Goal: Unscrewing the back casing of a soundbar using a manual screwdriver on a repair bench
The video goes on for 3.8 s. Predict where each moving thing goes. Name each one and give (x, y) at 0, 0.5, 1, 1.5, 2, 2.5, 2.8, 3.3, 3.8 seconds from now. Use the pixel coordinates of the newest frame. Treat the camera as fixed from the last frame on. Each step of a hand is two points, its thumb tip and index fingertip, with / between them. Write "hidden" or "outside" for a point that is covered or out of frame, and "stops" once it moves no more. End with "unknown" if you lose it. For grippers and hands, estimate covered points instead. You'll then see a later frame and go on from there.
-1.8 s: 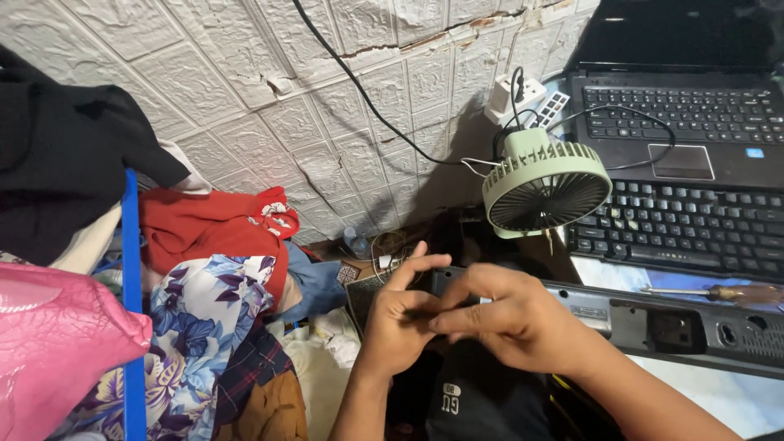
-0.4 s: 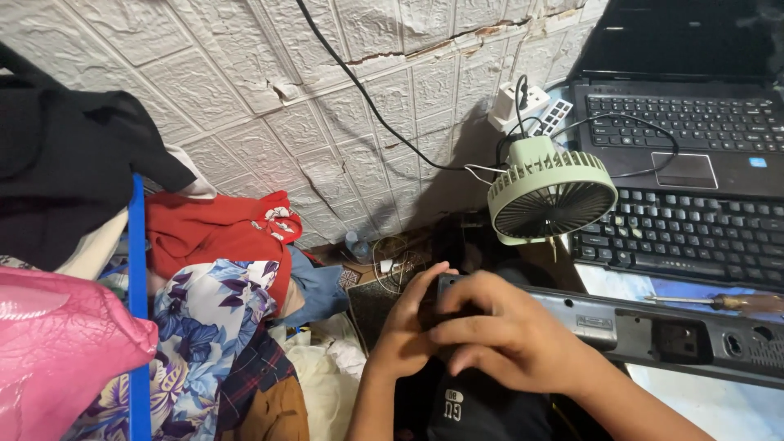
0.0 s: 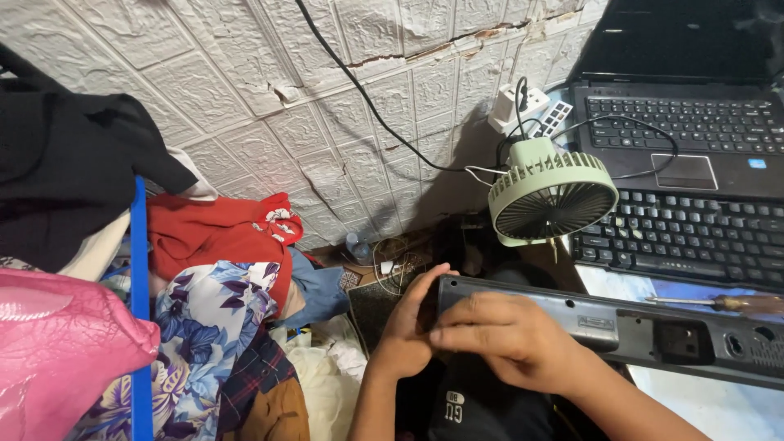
long black soundbar: (692, 338) (691, 340) (688, 337) (688, 338) (687, 342) (701, 335) outside outside outside
small red-handled screwdriver: hidden hidden hidden hidden hidden (772, 302) outside outside outside
left hand: (449, 327)/(448, 268) (456, 338)/(449, 277) (464, 337)/(450, 279) (462, 341)/(446, 280) (460, 342)/(444, 280) (513, 337)/(481, 278) (604, 373)/(589, 293) (626, 363)/(626, 302) (682, 384)/(651, 309)
right hand: (475, 336)/(436, 342) (472, 338)/(468, 309) (472, 274)/(471, 259) (436, 300)/(435, 279) (447, 289)/(437, 275) (758, 323)/outside outside outside outside

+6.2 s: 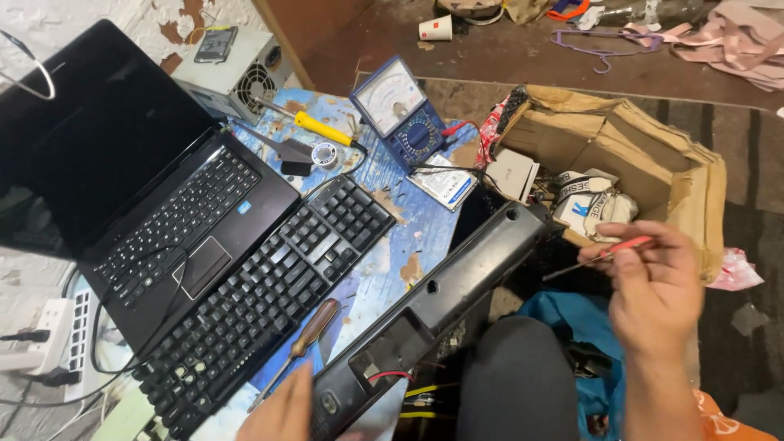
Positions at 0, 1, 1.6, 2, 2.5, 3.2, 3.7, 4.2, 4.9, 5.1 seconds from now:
long black soundbar: (374, 361) (394, 350) (431, 312) (476, 268) (481, 256) stops
left hand: (373, 425)/(318, 354) (396, 391)/(350, 333) (454, 374)/(416, 312) (459, 329)/(476, 321) (477, 334)/(471, 322) (481, 337)/(462, 328) (475, 329)/(470, 319) (474, 333)/(482, 323) (471, 335)/(474, 318) (469, 330)/(471, 317)
right hand: (623, 251)/(639, 231) (465, 336)/(466, 316) (456, 338)/(462, 311) (463, 330)/(455, 317) (467, 357)/(447, 340) (475, 336)/(446, 336) (457, 345)/(443, 332) (470, 333)/(450, 325) (479, 318)/(446, 311) (467, 343)/(450, 323)

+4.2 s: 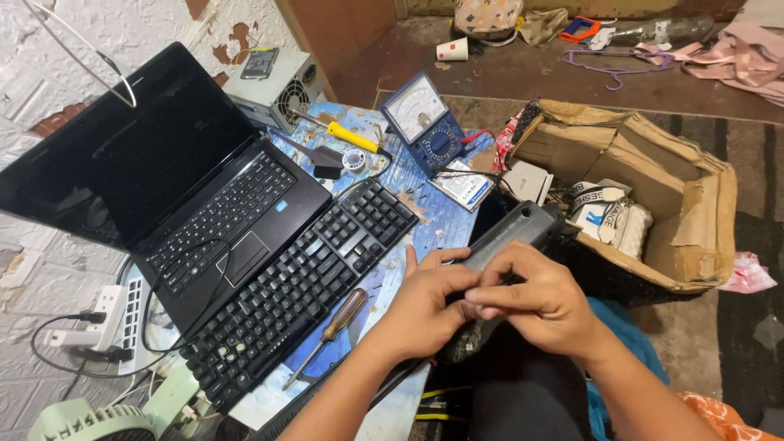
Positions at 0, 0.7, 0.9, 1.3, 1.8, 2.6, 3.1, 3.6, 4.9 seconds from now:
long black soundbar: (496, 241) (498, 241) (494, 239) (491, 244) (491, 247) (493, 246) (495, 247) (493, 246) (386, 345)
left hand: (490, 308)/(498, 300) (487, 310)/(490, 296) (485, 307)/(488, 295) (488, 313)/(488, 296) (489, 311)/(496, 296) (490, 318)/(483, 299) (484, 313)/(496, 294) (488, 320)/(487, 299) (486, 319)/(468, 257)
right hand: (487, 302)/(469, 292) (495, 288)/(466, 277) (485, 309)/(469, 290) (485, 304)/(466, 290) (487, 303)/(464, 284) (478, 311)/(461, 292) (493, 300)/(465, 287) (489, 308)/(462, 294) (534, 334)/(548, 328)

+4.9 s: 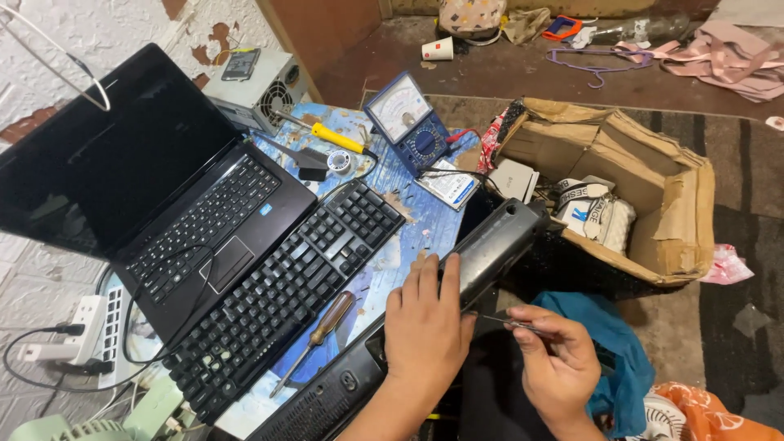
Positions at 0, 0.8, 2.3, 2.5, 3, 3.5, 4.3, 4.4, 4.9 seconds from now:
long black soundbar: (374, 349) (373, 347) (372, 350) (374, 347) (374, 347) (372, 348) (355, 365) (355, 366) (371, 346)
small red-handled screwdriver: (514, 323) (515, 341) (486, 298) (490, 293) (495, 301) (472, 302) (471, 303) (469, 304) (505, 305)
left hand: (474, 320)/(454, 258) (468, 304)/(449, 259) (463, 296)/(446, 260) (458, 300)/(447, 259) (460, 310)/(446, 261) (461, 300)/(444, 262) (446, 312)/(468, 314) (450, 309)/(471, 309) (467, 317)/(455, 268)
right hand: (522, 333)/(535, 326) (504, 347)/(516, 347) (468, 308)/(481, 280) (474, 303)/(474, 274) (483, 301)/(485, 289) (477, 306)/(464, 292) (481, 314)/(467, 289) (475, 313)/(468, 290) (506, 311)/(507, 299)

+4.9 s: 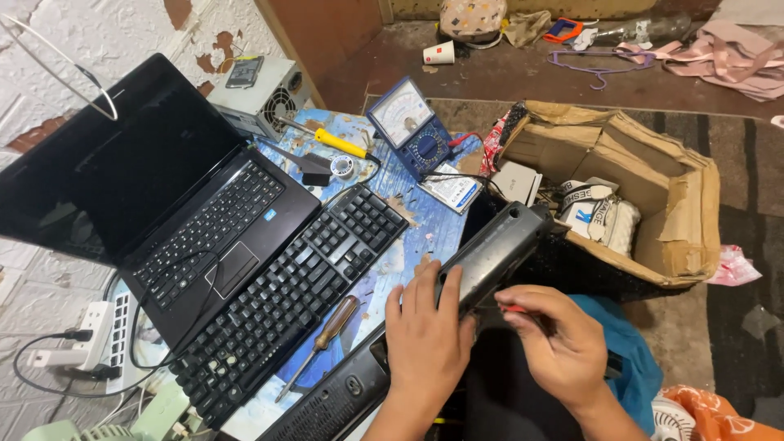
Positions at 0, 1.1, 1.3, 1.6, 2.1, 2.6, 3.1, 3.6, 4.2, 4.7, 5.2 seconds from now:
small red-handled screwdriver: (510, 307) (523, 331) (522, 329) (533, 324) (556, 285) (599, 217) (551, 209) (553, 214) (553, 210) (552, 218) (548, 211)
left hand: (472, 320)/(458, 271) (473, 305)/(449, 267) (473, 305)/(453, 266) (477, 313)/(478, 298) (360, 321)/(366, 317) (500, 285)/(473, 241) (536, 230)/(545, 216) (525, 226)/(545, 208) (521, 228)/(545, 213) (534, 232)/(539, 229) (535, 237)/(546, 228)
right hand: (510, 314)/(511, 302) (527, 339)/(545, 344) (531, 336)/(550, 344) (539, 330)/(564, 334) (567, 283)/(592, 270) (583, 215)/(600, 190) (543, 211)/(542, 191) (549, 210)/(538, 206) (538, 209)/(550, 198) (570, 228)/(537, 206) (542, 214)/(543, 198)

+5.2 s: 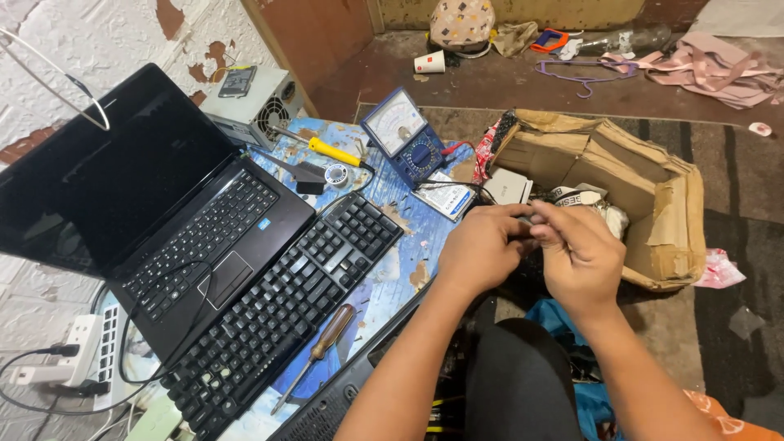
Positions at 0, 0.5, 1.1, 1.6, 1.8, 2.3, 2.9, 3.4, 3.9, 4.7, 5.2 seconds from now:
small red-handled screwdriver: (539, 220) (537, 229) (544, 227) (546, 229) (551, 224) (547, 219) (551, 217) (554, 222) (567, 219) (545, 220) (541, 223)
left hand: (527, 245)/(537, 236) (521, 246)/(535, 237) (519, 243)/(538, 229) (536, 239)/(538, 227) (530, 239)/(537, 219) (544, 241)/(550, 203) (537, 236)/(548, 210) (530, 237)/(531, 236) (535, 228)/(539, 216) (513, 217)/(537, 209) (511, 214)/(534, 202)
right hand: (533, 223)/(535, 207) (531, 231)/(533, 216) (542, 226)/(541, 216) (530, 231)/(545, 216) (543, 225)/(557, 184) (545, 221)/(545, 196) (549, 219)/(563, 179) (531, 228)/(547, 199) (546, 222)/(571, 179) (532, 225)/(545, 189) (527, 228)/(527, 194)

